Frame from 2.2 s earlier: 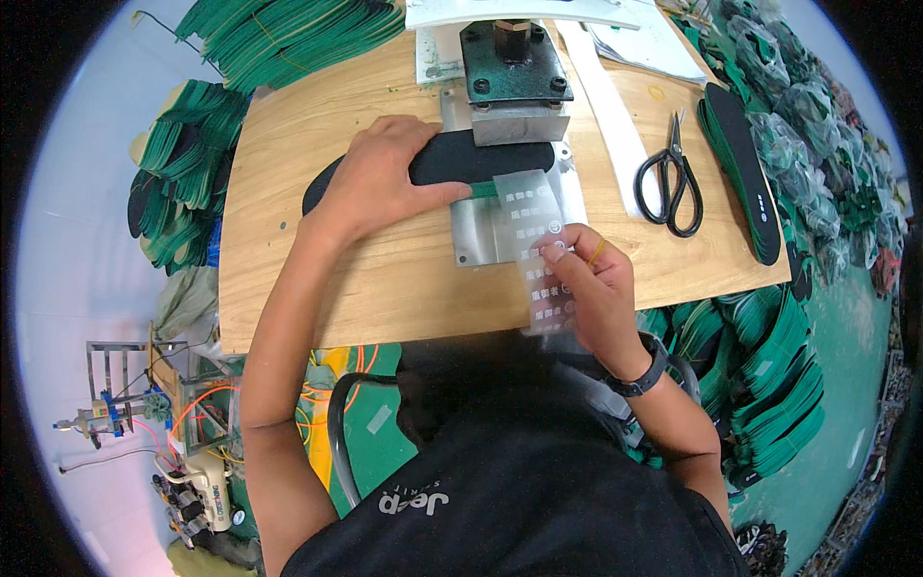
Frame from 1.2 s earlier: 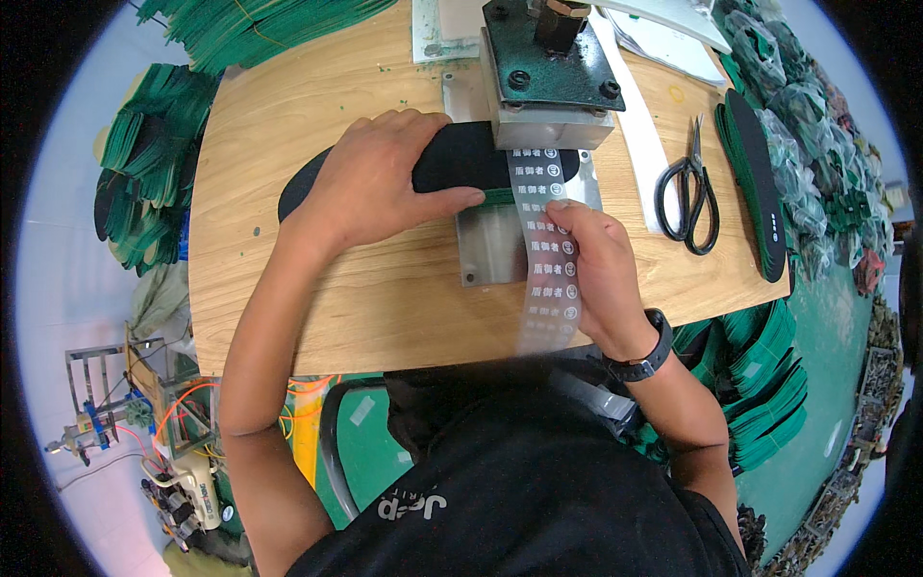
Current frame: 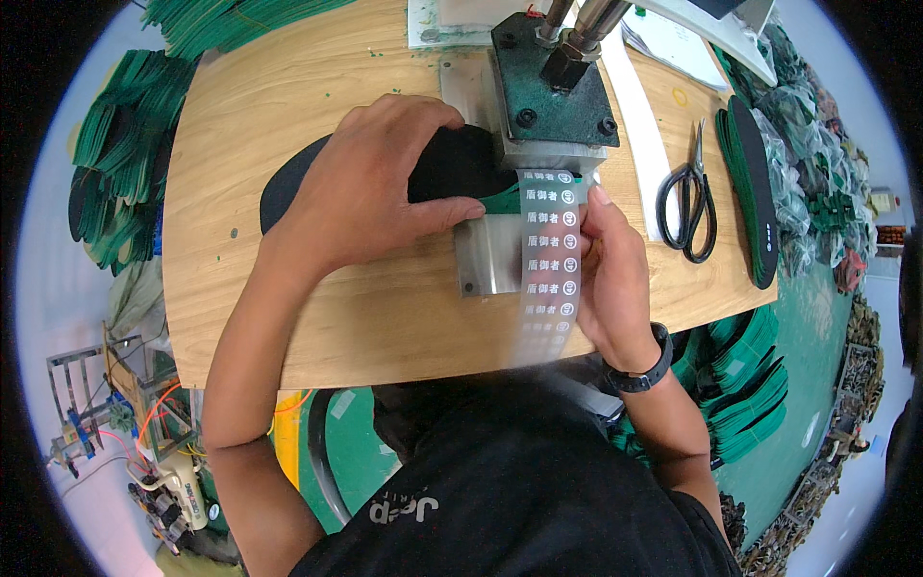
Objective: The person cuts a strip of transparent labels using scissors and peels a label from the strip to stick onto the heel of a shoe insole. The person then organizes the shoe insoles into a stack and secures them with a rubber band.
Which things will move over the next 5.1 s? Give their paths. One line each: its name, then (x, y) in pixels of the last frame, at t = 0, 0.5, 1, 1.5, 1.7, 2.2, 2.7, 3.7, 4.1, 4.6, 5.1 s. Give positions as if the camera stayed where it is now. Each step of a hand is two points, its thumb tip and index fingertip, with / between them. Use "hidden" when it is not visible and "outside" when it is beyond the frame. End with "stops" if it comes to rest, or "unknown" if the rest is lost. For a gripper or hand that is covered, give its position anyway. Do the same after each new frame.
transparent label strip: (549, 263) (557, 265) (586, 272) (550, 263) (548, 264) (558, 263) (547, 265) (539, 269) (546, 265) (554, 261) (545, 262)
stack of black and green insoles: (424, 170) (418, 166) (415, 168) (418, 172) (415, 176) (418, 175) (411, 179) (424, 165) (427, 163) (398, 167) (401, 173)
left hand: (457, 203)/(452, 117) (454, 200)/(444, 126) (450, 184)/(443, 141) (391, 153)/(392, 149) (398, 154)/(405, 151) (409, 160)/(416, 147) (411, 164)/(403, 159) (449, 189)/(440, 128) (452, 207)/(448, 109) (380, 142)/(395, 118) (386, 151)/(397, 135)
right hand: (598, 187)/(549, 213) (593, 196)/(557, 220) (608, 235)/(592, 258) (560, 194)/(551, 223) (555, 201)/(547, 232) (566, 183)/(555, 212) (557, 187)/(548, 210) (562, 192)/(544, 223) (570, 211)/(557, 230) (568, 190)/(560, 212) (559, 191)/(552, 219)

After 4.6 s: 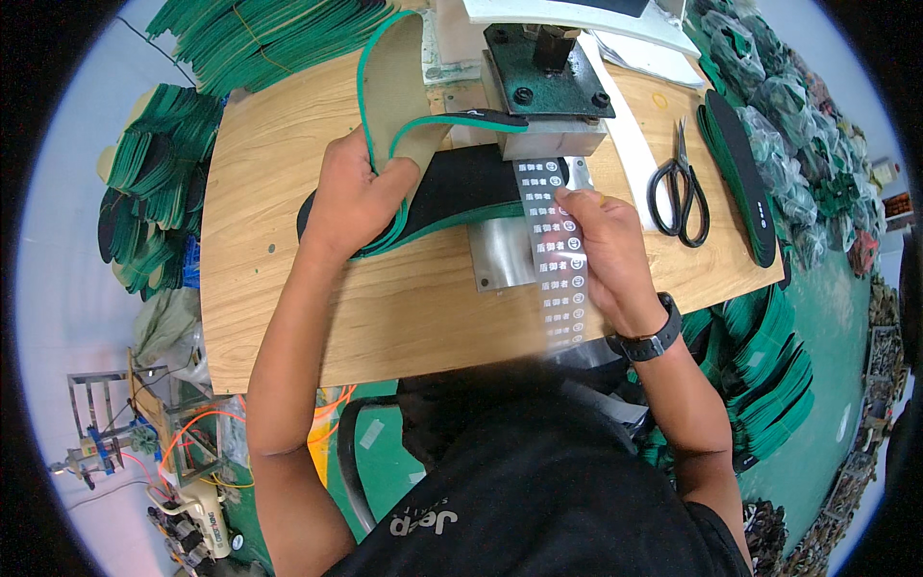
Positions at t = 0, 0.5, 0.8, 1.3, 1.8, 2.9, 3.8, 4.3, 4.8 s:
transparent label strip: (558, 252) (550, 254) (546, 263) (578, 259) (551, 252) (551, 254) (552, 258) (546, 254) (546, 263)
stack of black and green insoles: (418, 180) (421, 185) (434, 176) (415, 184) (400, 178) (394, 173) (437, 179) (387, 168) (437, 184)
left hand: (403, 159)/(413, 140) (408, 166)/(416, 154) (464, 204)/(451, 116) (425, 168)/(418, 157) (400, 149)/(398, 159) (388, 158)/(393, 153) (452, 210)/(445, 145) (401, 167)/(409, 134) (444, 203)/(443, 127)
right hand: (563, 190)/(558, 209) (555, 191)/(552, 215) (559, 188)/(550, 214) (594, 189)/(584, 204) (553, 192)/(548, 219) (555, 201)/(548, 224) (564, 203)/(556, 227) (546, 198)/(543, 223) (548, 198)/(545, 227)

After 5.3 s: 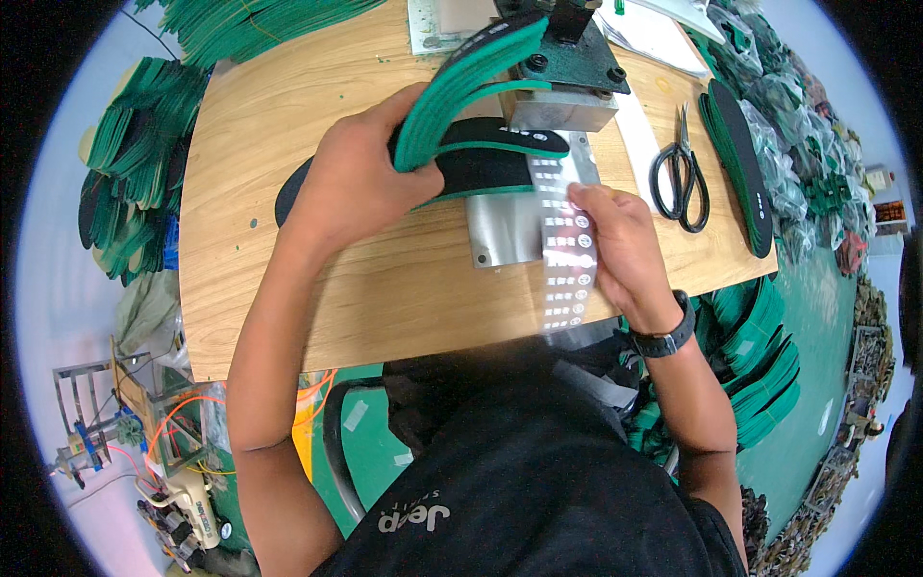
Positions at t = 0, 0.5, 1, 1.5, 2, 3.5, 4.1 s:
transparent label strip: (565, 242) (544, 234) (543, 241) (562, 234) (574, 233) (540, 233) (542, 232)
stack of black and green insoles: (412, 147) (371, 137) (435, 157) (425, 143) (418, 153) (368, 134) (372, 137)
left hand: (433, 162)/(434, 102) (393, 139)/(390, 116) (442, 187)/(434, 98) (434, 172)/(430, 91) (418, 181)/(418, 103) (395, 140)/(384, 107) (398, 144)/(391, 108)
right hand: (577, 187)/(569, 207) (545, 176)/(542, 205) (549, 173)/(542, 207) (576, 197)/(565, 216) (585, 192)/(576, 214) (540, 175)/(541, 206) (541, 174)/(539, 203)

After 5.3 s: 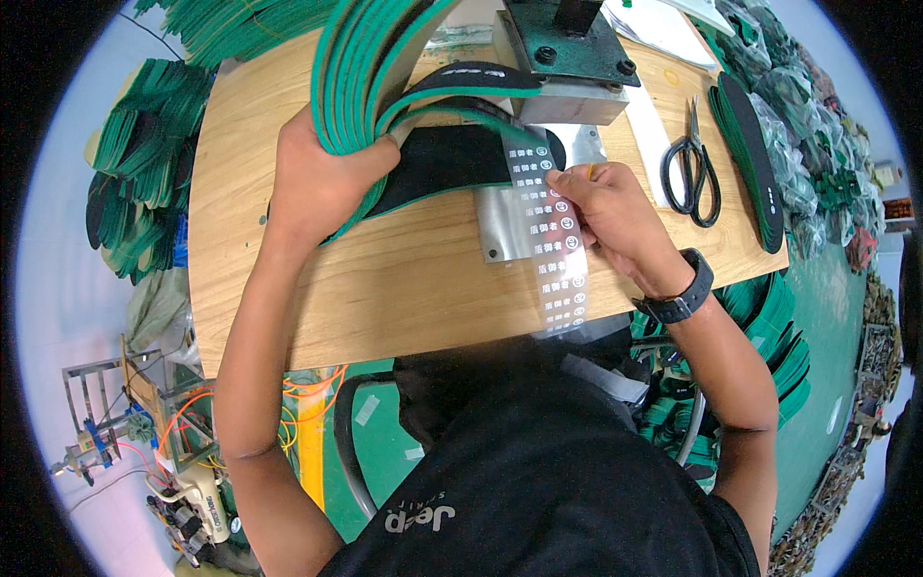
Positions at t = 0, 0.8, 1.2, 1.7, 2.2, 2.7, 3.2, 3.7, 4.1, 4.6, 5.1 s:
transparent label strip: (554, 231) (556, 239) (567, 237) (587, 233) (549, 236) (549, 233) (546, 236) (600, 229) (691, 158) (666, 184) (668, 181)
stack of black and green insoles: (358, 130) (364, 139) (426, 147) (410, 140) (349, 124) (352, 124) (363, 120) (350, 151) (364, 185) (371, 175) (350, 158)
single black insole: hidden hidden hidden hidden (431, 156) (434, 155) (426, 162) (403, 174) (398, 180) (393, 187) (388, 195)
left hand: (394, 139)/(381, 114) (404, 149)/(385, 107) (432, 187)/(402, 79) (417, 173)/(412, 85) (376, 136)/(361, 99) (381, 142)/(368, 102) (384, 145)/(375, 97) (375, 185)/(345, 117) (361, 228)/(324, 116) (389, 220)/(377, 114) (356, 196)/(353, 117)
right hand: (551, 173)/(550, 203) (550, 172)/(548, 204) (564, 173)/(564, 202) (603, 166)/(591, 183) (548, 174)/(550, 206) (542, 168)/(553, 203) (543, 167)/(549, 204) (607, 172)/(596, 180) (694, 36)/(680, 40) (658, 179)/(642, 161) (665, 187)/(650, 186)

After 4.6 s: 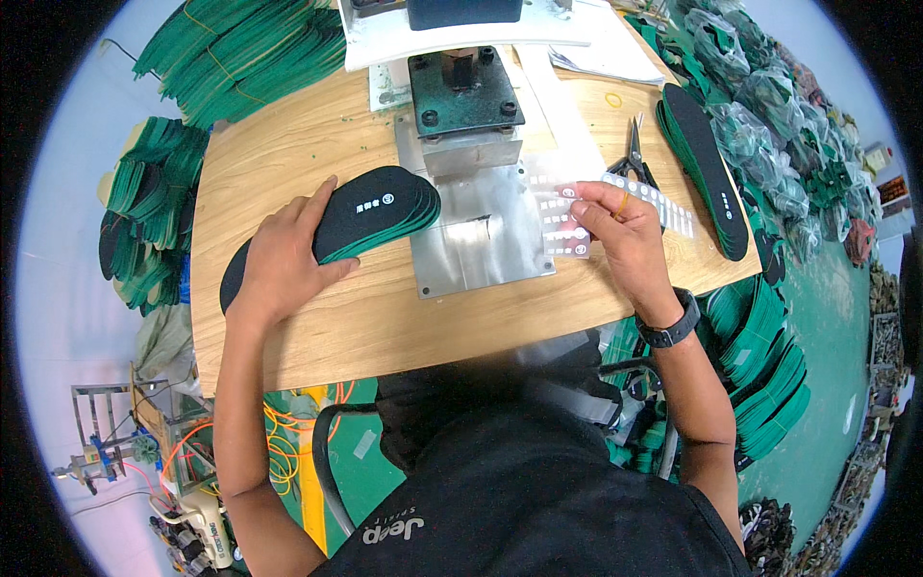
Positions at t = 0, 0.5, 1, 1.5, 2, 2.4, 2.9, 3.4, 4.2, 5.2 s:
transparent label strip: (588, 209) (590, 207) (496, 252) (496, 258) (503, 261) (465, 323) (454, 344) (456, 351) (490, 345) (504, 455)
stack of black and green insoles: (335, 228) (316, 214) (296, 194) (158, 181) (274, 162) stops
single black insole: (349, 239) (346, 245) (340, 223) (359, 213) stops
black scissors: (633, 166) (633, 166) (633, 166) (633, 166) (633, 166) (626, 177) (705, 218) (533, 388) (562, 401) (667, 174)
blank piece of clear film: hidden hidden hidden hidden hidden (433, 263) (439, 270) (441, 283) (550, 291) (550, 291)
left hand: (345, 266)/(330, 178) (313, 248)/(310, 183) (305, 218)/(285, 161) (171, 200)/(150, 183) (371, 204)/(354, 179) (424, 332)/(415, 318) (424, 346)/(417, 333) (413, 341)/(420, 333) (481, 378)/(483, 376) (514, 394)/(515, 374)
right hand: (577, 206)/(563, 192) (585, 213)/(574, 214) (498, 238)/(488, 249) (501, 245)/(488, 255) (502, 262)/(489, 273) (629, 208)/(643, 197) (672, 231)/(692, 181) (560, 464)/(523, 364) (572, 441)/(560, 376) (505, 459)/(489, 430)

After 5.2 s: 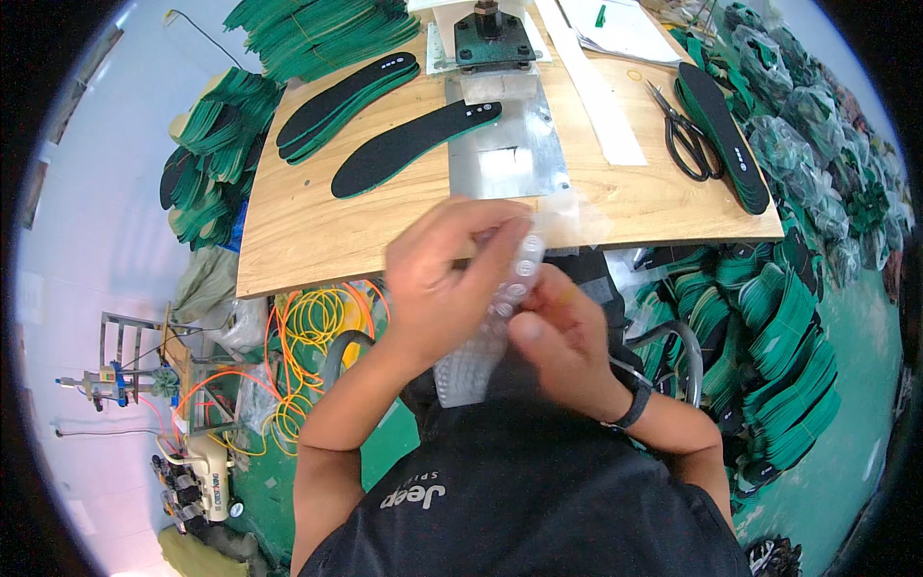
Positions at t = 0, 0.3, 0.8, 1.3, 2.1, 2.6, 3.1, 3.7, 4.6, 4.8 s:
transparent label strip: (502, 306) (621, 277) (518, 231) (506, 185) (512, 182) (511, 183) (514, 187) stops
blank piece of clear film: (574, 225) (601, 218) hidden hidden hidden hidden hidden hidden hidden hidden
left hand: (512, 227)/(514, 209) (578, 225)/(578, 209) (474, 186)/(470, 168) (441, 161)/(449, 127) (436, 158)/(449, 125) (435, 158)/(448, 128) stops
right hand: (503, 315)/(491, 286) (638, 253)/(624, 247) (542, 240)/(541, 247) (519, 145)/(520, 156) (523, 143)/(528, 157) stops

